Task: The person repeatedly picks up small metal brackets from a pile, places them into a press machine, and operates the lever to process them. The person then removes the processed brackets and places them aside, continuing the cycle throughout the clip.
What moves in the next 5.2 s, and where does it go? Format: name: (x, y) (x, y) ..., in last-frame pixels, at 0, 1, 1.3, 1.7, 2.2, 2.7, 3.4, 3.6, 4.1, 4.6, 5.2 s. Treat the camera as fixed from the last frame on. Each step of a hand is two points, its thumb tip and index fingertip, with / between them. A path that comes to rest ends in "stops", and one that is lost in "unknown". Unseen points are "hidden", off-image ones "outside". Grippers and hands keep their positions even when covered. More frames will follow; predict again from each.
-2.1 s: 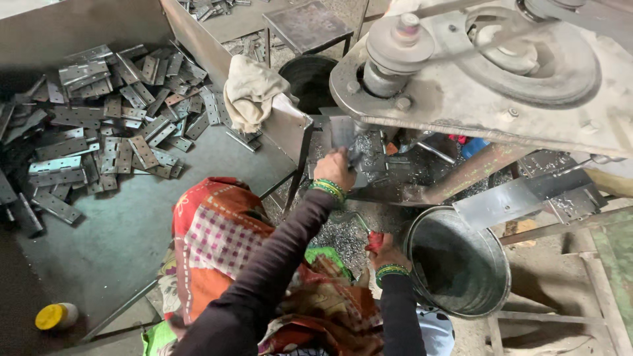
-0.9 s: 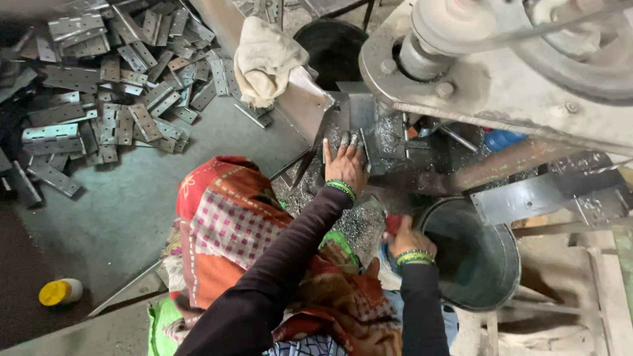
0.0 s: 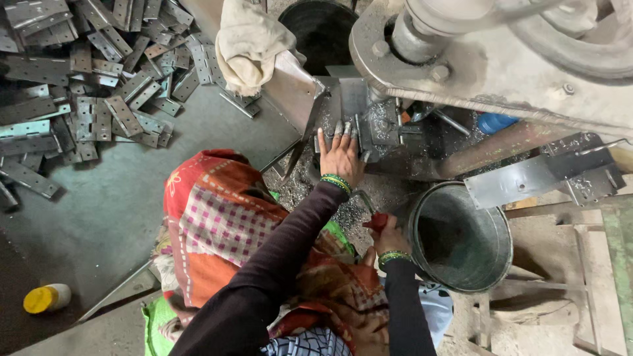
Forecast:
press lever with red grip: (378, 222) (389, 208) (377, 222) (385, 217) (389, 211) (383, 220) (382, 218) (386, 220) stops
steel hinge: (356, 136) (354, 128) (354, 122) (353, 113) (354, 107) (353, 102) hidden hidden hidden hidden hidden
steel hinge: (240, 103) (240, 103) (240, 103) (240, 103) (240, 103) (240, 103) (240, 103) (236, 96) (265, 117) (270, 123) (266, 112)
left hand: (360, 160)/(350, 133) (352, 145)/(351, 122) (349, 145)/(350, 121) (351, 132)/(350, 113) (350, 123)/(352, 106) (347, 140)/(350, 123) (285, 120)/(271, 115) (263, 98)/(230, 80) (270, 133)/(260, 115) (272, 121)/(252, 93) (285, 120)/(269, 104)
right hand: (369, 230)/(392, 217) (383, 223)/(404, 208) (369, 232)/(388, 214) (377, 230)/(396, 215) (384, 225)/(402, 213) (375, 229)/(392, 212) (374, 226)/(392, 209) (379, 228)/(396, 211) stops

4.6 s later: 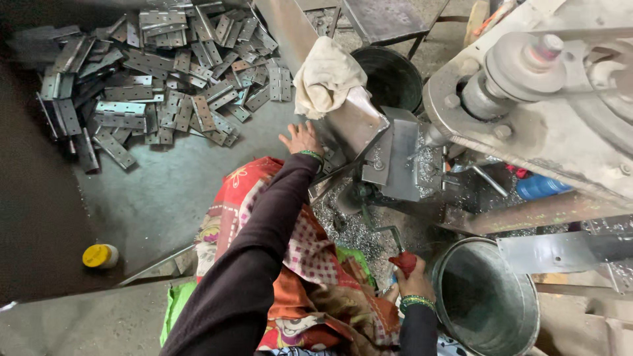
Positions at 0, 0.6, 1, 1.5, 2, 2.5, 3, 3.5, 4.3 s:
steel hinge: (321, 145) (321, 135) (323, 136) (345, 161) (404, 179) (390, 175) (396, 173) (397, 166) (399, 154)
left hand: (318, 144)/(307, 116) (331, 146)/(320, 129) (338, 141)/(321, 131) (331, 158)/(346, 141) (383, 195)/(403, 180) (388, 190)/(391, 168) (389, 189)/(391, 168) (390, 179)/(394, 162) (393, 165)/(396, 146)
right hand: (395, 267)/(417, 254) (396, 272)/(417, 258) (394, 271)/(415, 259) (389, 268)/(411, 257) (388, 270)/(411, 259) (391, 270)/(415, 263) (387, 273)/(408, 265) (388, 272)/(409, 263) (397, 272)/(417, 259)

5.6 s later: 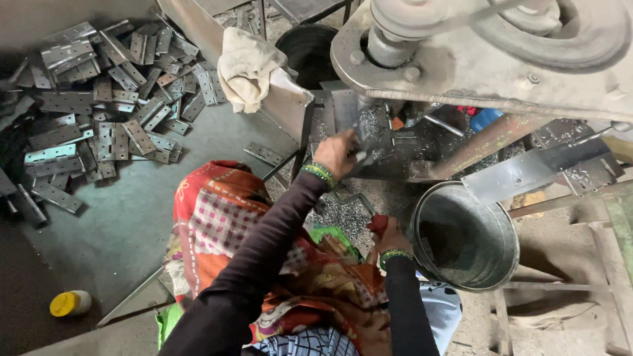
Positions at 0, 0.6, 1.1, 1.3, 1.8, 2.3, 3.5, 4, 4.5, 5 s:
press lever with red grip: (379, 224) (389, 214) (385, 228) (392, 215) (393, 218) (386, 227) (380, 223) stops
steel hinge: (354, 144) (349, 148) (352, 143) (352, 136) (350, 129) (350, 123) hidden hidden hidden hidden
steel hinge: (265, 154) (265, 154) (265, 154) (265, 154) (265, 154) (265, 154) (265, 154) (269, 155) (267, 152) (348, 151)
left hand: (356, 156)/(355, 145) (360, 160)/(344, 136) (352, 159)/(348, 137) (354, 151)/(349, 134) (348, 143)/(348, 126) (351, 146)/(347, 128) (316, 163)/(325, 151) (275, 145)/(280, 143) (272, 150)/(275, 147) (334, 155)/(346, 146)
right hand: (371, 234)/(389, 218) (381, 229)/(401, 218) (379, 236)/(398, 220) (388, 228)/(406, 217) (387, 231)/(408, 216) (380, 236)/(399, 219) (374, 231)/(391, 216) stops

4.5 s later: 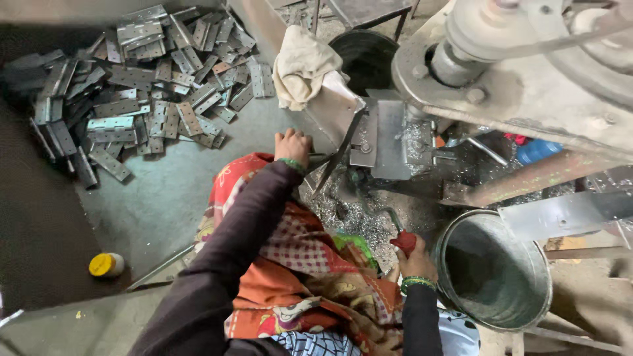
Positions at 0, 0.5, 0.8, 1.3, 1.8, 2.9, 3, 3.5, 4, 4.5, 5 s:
press lever with red grip: (405, 242) (403, 242) (404, 242) (401, 246) (403, 247) (405, 246) (404, 247) (402, 248) (415, 234) (408, 235) (409, 238)
steel hinge: (305, 151) (385, 163) (387, 164) (387, 156) (389, 144) (389, 125) (389, 124) (391, 123) (390, 157) (391, 152) (391, 162)
left hand: (307, 150)/(311, 147) (368, 165)/(381, 158) (391, 175)/(383, 151) (390, 169)/(385, 143) (381, 161)/(385, 142) (383, 142)/(386, 124) (382, 141)/(387, 125) (385, 138)/(389, 121) (395, 178)/(386, 146) (389, 161)/(387, 150) (395, 176)/(385, 152)

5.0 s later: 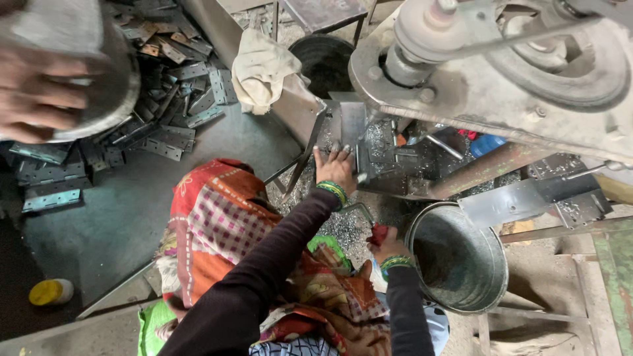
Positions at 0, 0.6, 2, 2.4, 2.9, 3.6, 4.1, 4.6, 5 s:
steel hinge: (356, 161) (353, 155) (352, 137) (353, 134) (354, 128) hidden hidden hidden hidden
steel hinge: hidden hidden (122, 203) (122, 203) (122, 203) (122, 203) (112, 200) (106, 181) (333, 157)
left hand: (361, 175)/(351, 152) (349, 173)/(347, 148) (349, 152)/(350, 137) (346, 152)/(350, 133) (353, 148)/(352, 139) (322, 166)/(322, 153) (145, 206)/(125, 194) (132, 178)/(123, 177) (324, 150)/(314, 137)
right hand: (369, 244)/(391, 232) (370, 247)/(389, 236) (380, 244)/(398, 232) (372, 249)/(393, 234) (368, 259)/(387, 242) (372, 239)/(389, 223) (371, 237)/(390, 226) (372, 241)/(390, 228) (369, 246)/(388, 231)

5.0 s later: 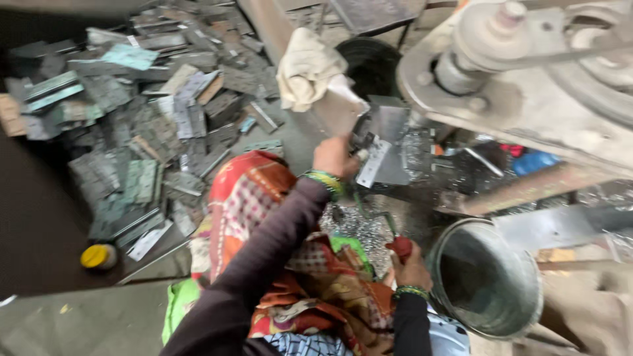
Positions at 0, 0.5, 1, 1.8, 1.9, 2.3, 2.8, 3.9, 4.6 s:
steel hinge: (368, 160) (387, 165) (387, 158) (387, 144) (388, 140) (390, 135) (387, 128) (387, 164) (388, 159)
left hand: (358, 153)/(349, 138) (380, 182)/(381, 156) (383, 174)/(382, 154) (381, 159)/(385, 141) (381, 156)/(384, 140) (381, 152)/(387, 132) (389, 146)/(386, 129) (390, 186)/(389, 168) (382, 179)/(381, 156)
right hand: (392, 254)/(413, 241) (391, 254)/(413, 247) (388, 257)/(411, 246) (404, 254)/(425, 245) (402, 253)/(422, 243) (400, 258)/(418, 244) (392, 260)/(410, 245) (388, 253)/(409, 240) (391, 256)/(414, 247)

